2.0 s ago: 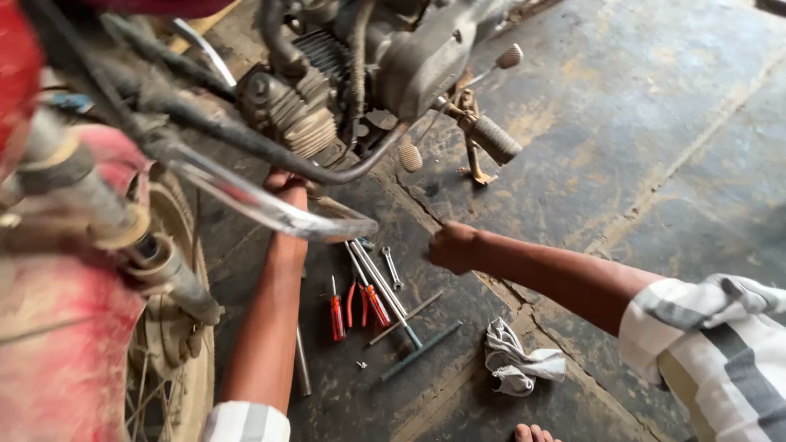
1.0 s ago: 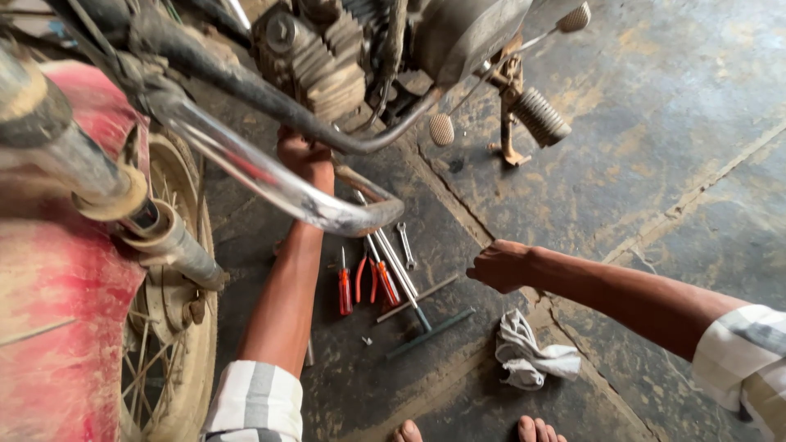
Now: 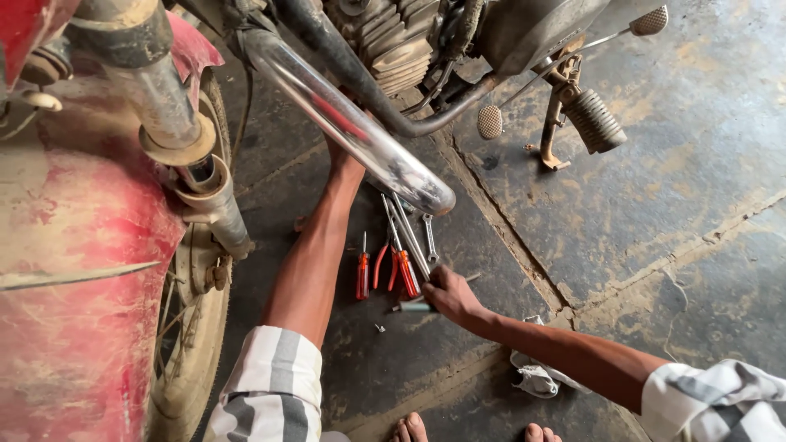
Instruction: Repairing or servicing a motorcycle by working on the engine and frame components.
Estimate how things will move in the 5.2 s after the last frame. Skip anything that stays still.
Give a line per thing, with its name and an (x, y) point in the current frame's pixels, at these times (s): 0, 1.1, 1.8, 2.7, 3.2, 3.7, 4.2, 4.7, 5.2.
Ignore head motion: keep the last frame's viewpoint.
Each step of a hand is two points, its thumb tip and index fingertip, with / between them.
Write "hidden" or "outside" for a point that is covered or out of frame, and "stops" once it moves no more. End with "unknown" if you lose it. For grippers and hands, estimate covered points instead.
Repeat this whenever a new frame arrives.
T-handle socket wrench with dark green handle: (420, 262) (400, 220) (383, 210) hidden hidden hidden hidden hidden hidden
left hand: (367, 112)/(353, 106) (385, 168)/(393, 162) (384, 133)/(385, 127) (386, 148)/(393, 141) (374, 179)/(373, 188) (377, 205)/(370, 198) (363, 224)/(365, 207) (367, 247)/(349, 239) (404, 229)/(394, 249)
right hand: (425, 286)/(429, 286) (393, 251)/(399, 249) (379, 205)/(382, 206) (381, 191)/(380, 190) (380, 203)/(383, 199) (382, 201)/(380, 197) (385, 204)/(384, 201) (387, 201)/(391, 195) (385, 202)/(388, 192)

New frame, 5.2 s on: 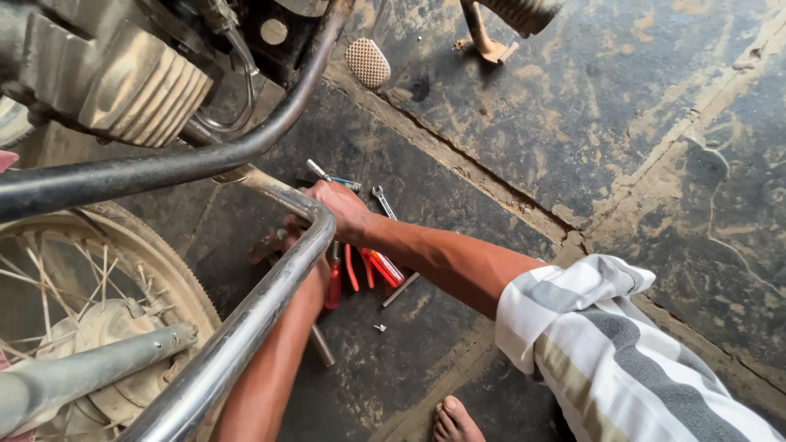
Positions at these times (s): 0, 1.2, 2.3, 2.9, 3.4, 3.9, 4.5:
T-handle socket wrench with dark green handle: hidden (335, 229) (324, 253) (329, 241) (319, 247) (318, 248) (329, 256)
left hand: (350, 229)/(360, 241) (289, 204)/(321, 222) (225, 197)/(256, 206) (243, 202)/(268, 211) (249, 202)/(267, 217) (249, 198)/(263, 222) (299, 229)/(291, 219)
right hand: (299, 231)/(298, 216) (326, 263)/(341, 269) (332, 244)/(335, 212) (339, 232)/(341, 212) (343, 246)/(328, 225) (312, 246)/(316, 241) (317, 240)/(318, 233)

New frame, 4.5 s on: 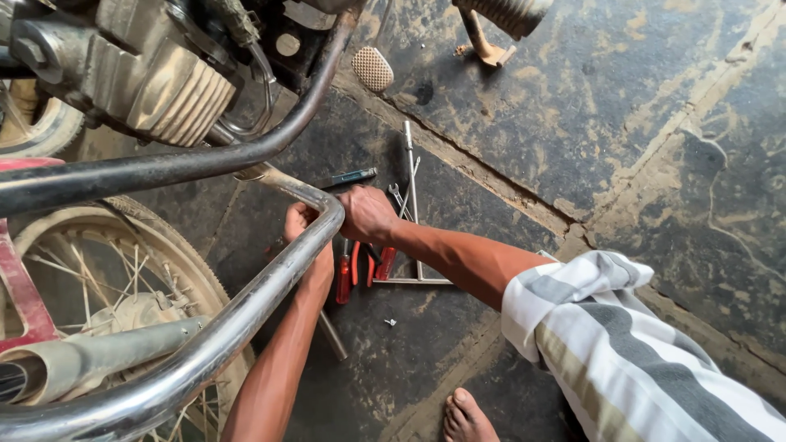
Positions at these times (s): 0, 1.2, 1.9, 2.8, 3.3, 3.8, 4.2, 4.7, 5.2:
left hand: (325, 208)/(317, 199) (326, 202)/(329, 200) (307, 193)/(316, 192) (300, 189)/(311, 187) (300, 190)/(302, 186) (323, 194)/(311, 192) (330, 194)/(321, 190) (320, 201)/(314, 185) (317, 197)/(311, 182)
right hand: (341, 219)/(341, 213) (339, 224)/(356, 219) (342, 228)/(355, 223) (353, 232)/(354, 227) (340, 235)/(340, 227) (338, 220)/(344, 215) (371, 186)/(349, 185) (384, 234)/(407, 216) (350, 222)/(345, 217)

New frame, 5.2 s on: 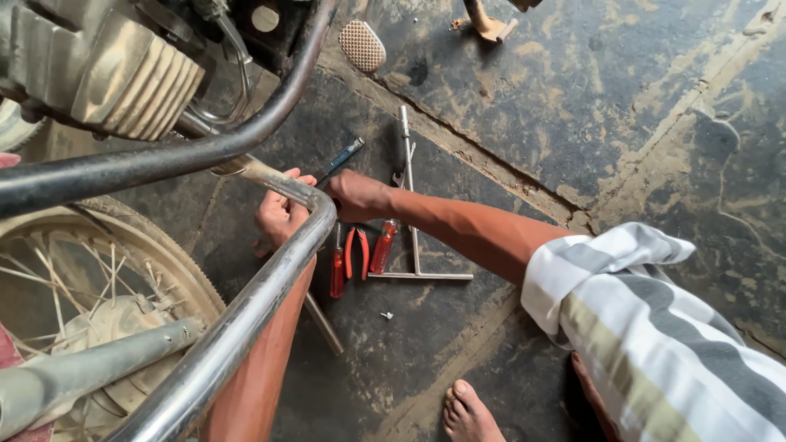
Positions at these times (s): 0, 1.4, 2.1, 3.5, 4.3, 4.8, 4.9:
T-handle socket wrench with dark green handle: (338, 206) (340, 214) (343, 216) (341, 220) (348, 232) stops
left hand: (302, 186)/(294, 170) (258, 163)/(297, 163) (310, 180)/(315, 179) (302, 187)/(305, 172) (293, 181)/(296, 165) stops
right hand: (337, 210)/(332, 205) (332, 226)/(343, 213) (337, 213)/(334, 205) (333, 219)/(341, 214) (335, 228)/(322, 204) (341, 223)/(342, 219) (339, 235)/(342, 221)

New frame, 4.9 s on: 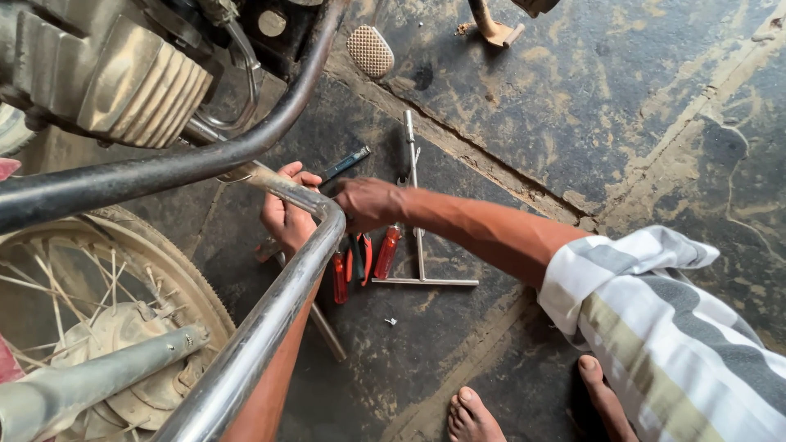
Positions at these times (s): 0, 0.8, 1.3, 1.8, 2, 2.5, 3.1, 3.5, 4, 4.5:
T-handle socket wrench with dark green handle: (350, 231) (356, 222) (353, 229) (349, 215) (347, 220) (345, 225) (409, 201) (472, 193) (468, 202) (465, 197)
left hand: (295, 181)/(298, 164) (288, 172)/(300, 159) (285, 174)/(298, 157) (281, 171)/(298, 158) (280, 174)/(297, 162) (229, 191)/(224, 178) (184, 134)/(160, 127) (186, 135)/(145, 125) (187, 138)/(161, 132) (182, 134)/(161, 128)
right hand: (341, 235)/(344, 221) (347, 222)/(347, 201) (347, 217)/(343, 215) (343, 228)/(346, 218) (349, 225)/(323, 211) (340, 227)/(349, 219) (448, 242)/(469, 231) (502, 232)/(529, 224) (495, 234)/(520, 228) (495, 231)/(519, 230)

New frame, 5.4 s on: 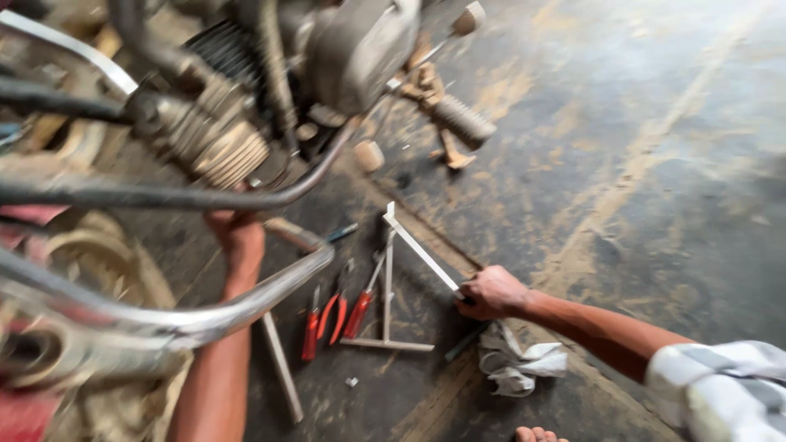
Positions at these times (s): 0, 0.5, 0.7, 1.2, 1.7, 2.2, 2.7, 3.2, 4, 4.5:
T-handle socket wrench with dark green handle: (436, 268) (423, 280) (425, 276) (422, 271) (426, 284) (441, 265) stops
left hand: (243, 184)/(249, 193) (332, 86)/(324, 98) (339, 77)/(331, 87) (320, 132)/(311, 138) (340, 77)/(333, 85) (284, 255)/(273, 256) (359, 286)/(352, 287) (365, 282)/(358, 277) (367, 274)/(369, 264) (386, 275)/(376, 274)
right hand: (458, 303)/(475, 300) (445, 313)/(460, 310) (446, 308)/(465, 307) (444, 304)/(465, 303) (451, 323)/(465, 316) (462, 297)/(479, 292) (458, 296)/(475, 292) (460, 294)/(479, 292) stops

